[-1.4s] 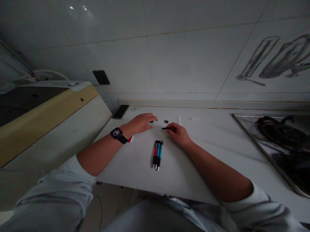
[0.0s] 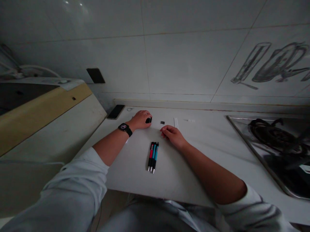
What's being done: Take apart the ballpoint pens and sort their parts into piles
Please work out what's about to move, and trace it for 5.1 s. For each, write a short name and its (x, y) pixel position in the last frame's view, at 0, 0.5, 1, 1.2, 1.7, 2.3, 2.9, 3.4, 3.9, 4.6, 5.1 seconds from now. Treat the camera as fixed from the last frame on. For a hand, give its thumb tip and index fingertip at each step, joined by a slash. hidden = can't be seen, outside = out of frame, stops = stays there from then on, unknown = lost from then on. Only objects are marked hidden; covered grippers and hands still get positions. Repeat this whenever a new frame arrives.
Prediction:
blue ballpoint pen (barrel): (156, 154) (156, 154) (156, 154) (156, 154) (156, 155) (163, 157) (168, 130) (165, 133) stops
left hand: (150, 124)/(152, 118) (150, 124)/(152, 119) (149, 124)/(151, 117) (150, 118)/(152, 112) (155, 125)/(156, 121) (154, 128)/(157, 124) (159, 133)/(159, 126) (159, 135)/(160, 132) stops
right hand: (162, 129)/(161, 132) (162, 130)/(161, 132) (162, 129)/(162, 132) (162, 130)/(162, 132) (160, 150)/(155, 150) (169, 153)/(165, 154) (174, 132)/(172, 131) (170, 134)/(167, 134) stops

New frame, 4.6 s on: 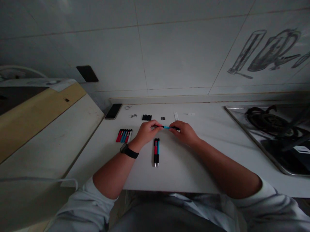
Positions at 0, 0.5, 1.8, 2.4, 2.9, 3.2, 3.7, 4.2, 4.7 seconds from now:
blue ballpoint pen (barrel): (167, 128) (167, 128) (171, 130) (173, 130) (173, 131) (173, 130) (176, 131) (179, 132) (182, 133)
left hand: (161, 128)/(161, 128) (163, 129)/(162, 128) (161, 130)/(161, 127) (162, 130)/(161, 128) (162, 131)/(162, 129) (162, 130)/(161, 129) (157, 126)/(157, 125) stops

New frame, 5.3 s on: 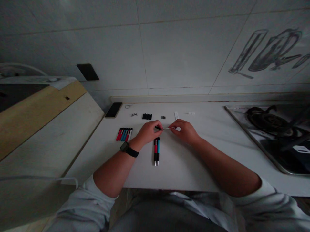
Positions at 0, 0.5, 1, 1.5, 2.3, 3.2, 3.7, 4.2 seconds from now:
black pen grip section: (158, 128) (157, 126) (157, 127) (158, 128) (157, 127) (155, 122) stops
thin white ink refill: (170, 128) (182, 113) (179, 117) (180, 117) (178, 117) hidden hidden hidden
left hand: (161, 131)/(162, 130) (160, 128)/(159, 126) (160, 130)/(160, 129) (160, 131)/(161, 129) (160, 130)/(160, 128) (158, 122)/(156, 121) stops
right hand: (172, 128)/(170, 129) (183, 112)/(185, 113) (183, 115)/(183, 104) (183, 118)/(180, 108) (180, 116)/(177, 110) (163, 117)/(165, 116) (166, 118)/(168, 118) unknown

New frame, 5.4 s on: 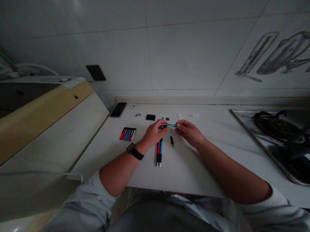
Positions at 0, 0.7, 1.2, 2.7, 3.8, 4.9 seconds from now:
blue ballpoint pen (barrel): (169, 126) (166, 125) (141, 129) hidden hidden hidden
left hand: (169, 129)/(168, 124) (164, 124)/(164, 120) (143, 126)/(142, 123) (156, 127)/(156, 128) (160, 129)/(160, 129) (161, 128)/(159, 129)
right hand: (177, 126)/(179, 125) (171, 131)/(172, 130) (175, 127)/(175, 126) (205, 110)/(205, 110) (200, 117)/(200, 116) (164, 120)/(161, 119)

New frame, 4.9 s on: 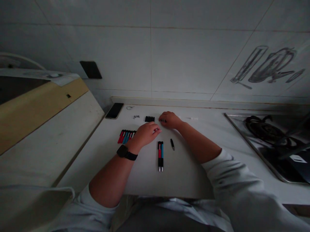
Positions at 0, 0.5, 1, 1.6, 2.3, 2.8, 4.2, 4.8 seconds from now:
black pen grip section: (172, 144) (172, 144) (172, 144) (172, 144) (173, 136) (170, 132) (170, 131) (171, 129)
left hand: (160, 131)/(159, 132) (161, 131)/(159, 132) (161, 131)/(159, 132) (161, 132)/(159, 132) (162, 131)/(163, 129) (166, 134)/(165, 133) (167, 130)/(163, 136) (165, 131)/(165, 126)
right hand: (163, 122)/(160, 121) (163, 122)/(161, 122) (165, 122)/(163, 122) (167, 121)/(164, 120) (172, 136)/(170, 133) (172, 131)/(174, 132) (172, 131)/(171, 134) (174, 127)/(172, 135)

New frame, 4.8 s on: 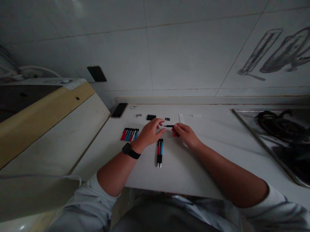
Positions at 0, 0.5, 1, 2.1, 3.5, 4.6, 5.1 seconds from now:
black pen grip section: (170, 126) (169, 127) (168, 128) (167, 133) (167, 132) (152, 118) (152, 117)
silver pen tip: (165, 126) (164, 127) (163, 127) (138, 116) hidden hidden hidden
left hand: (164, 129)/(165, 124) (163, 128)/(164, 129) (164, 129)/(164, 129) (136, 117)/(136, 118) (162, 134)/(172, 130) (157, 122)/(157, 116) (156, 121)/(158, 116)
right hand: (173, 125)/(172, 132) (172, 126)/(171, 132) (170, 130)/(172, 127) (169, 132)/(170, 132) (170, 134)/(170, 126) (170, 131)/(170, 126) (170, 131)/(170, 126)

